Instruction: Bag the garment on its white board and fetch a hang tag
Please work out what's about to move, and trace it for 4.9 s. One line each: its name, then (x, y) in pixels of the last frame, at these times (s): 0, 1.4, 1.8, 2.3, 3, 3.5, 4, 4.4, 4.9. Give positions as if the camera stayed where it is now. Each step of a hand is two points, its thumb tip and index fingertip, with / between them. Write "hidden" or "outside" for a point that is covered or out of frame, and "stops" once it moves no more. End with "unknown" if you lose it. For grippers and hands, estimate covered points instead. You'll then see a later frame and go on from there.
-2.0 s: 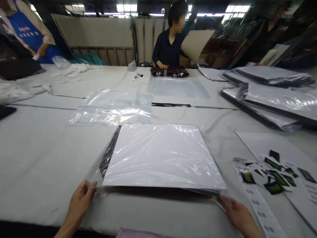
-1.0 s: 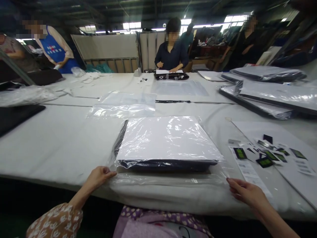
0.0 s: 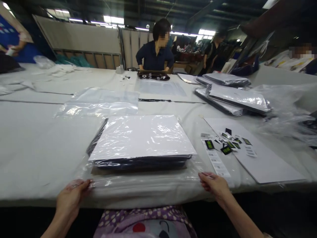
garment with white board in clear plastic bag: (143, 142) (145, 140) (147, 137) (149, 138) (141, 139) (145, 137) (143, 136) (146, 135) (146, 135)
left hand: (95, 178)/(89, 179) (143, 192)/(149, 178) (144, 194)/(150, 179) (123, 160)/(132, 150) (121, 163)/(131, 157) (124, 162)/(134, 152) (125, 163)/(133, 154) (123, 162)/(133, 155) (123, 160)/(133, 154)

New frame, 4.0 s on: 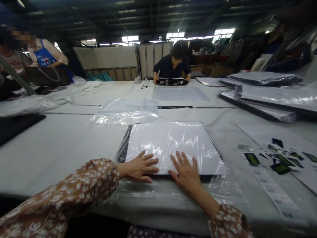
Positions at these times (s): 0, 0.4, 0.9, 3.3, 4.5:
left hand: (154, 179)/(161, 169) (151, 177)/(161, 170) (151, 175)/(161, 169) (152, 178)/(162, 175) (148, 175)/(155, 178)
right hand: (173, 166)/(172, 154) (141, 189)/(139, 184) (104, 195)/(100, 187) outside/(278, 236) (190, 172)/(188, 176)

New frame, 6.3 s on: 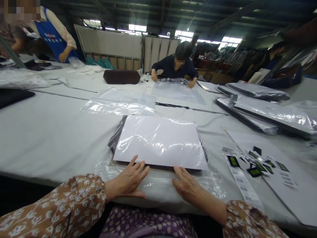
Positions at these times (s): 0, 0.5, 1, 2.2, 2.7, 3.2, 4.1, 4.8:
garment with white board in clear plastic bag: (159, 143) (159, 143) (160, 144) (160, 143) (158, 145) (162, 144) (168, 144) (163, 128)
left hand: (147, 197)/(149, 166) (142, 170)/(143, 173) (145, 169)/(142, 171) (155, 154)/(145, 159) (152, 154)/(143, 161) (153, 153)/(143, 160) (152, 150)/(144, 157) (126, 140)/(125, 149)
right hand: (178, 182)/(175, 181) (176, 192)/(173, 178) (183, 175)/(178, 176) (177, 152)/(182, 155) (234, 197)/(221, 182) (225, 168)/(219, 171) (213, 145)/(216, 141) (144, 146)/(145, 150)

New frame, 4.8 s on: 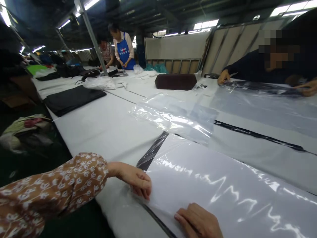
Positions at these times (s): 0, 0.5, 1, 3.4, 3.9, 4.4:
garment with white board in clear plastic bag: (228, 195) (224, 194) (221, 192) (230, 220) (205, 207) (191, 209)
left hand: (151, 189)/(148, 196) (122, 197)/(128, 178) (131, 169)/(131, 177) unknown

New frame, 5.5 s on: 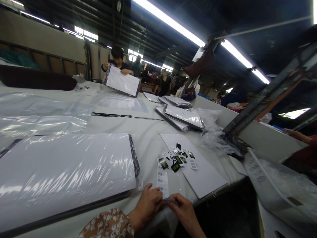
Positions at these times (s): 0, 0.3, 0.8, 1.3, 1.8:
garment with white board in clear plastic bag: (67, 173) (67, 173) (67, 173) (78, 169) (90, 162)
small white barcode sticker: (167, 199) (165, 199) (178, 214) hidden (6, 127)
white strip of barcode labels: (163, 182) (162, 182) (159, 192) (150, 169) hidden
left hand: (163, 201)/(163, 205) (165, 205)/(163, 207) outside/(168, 199) (93, 169)/(102, 155) (60, 160)/(66, 148)
right hand: (168, 201)/(168, 201) (171, 204)/(170, 206) (195, 211)/(192, 208) (123, 162)/(123, 165) (86, 140)/(92, 146)

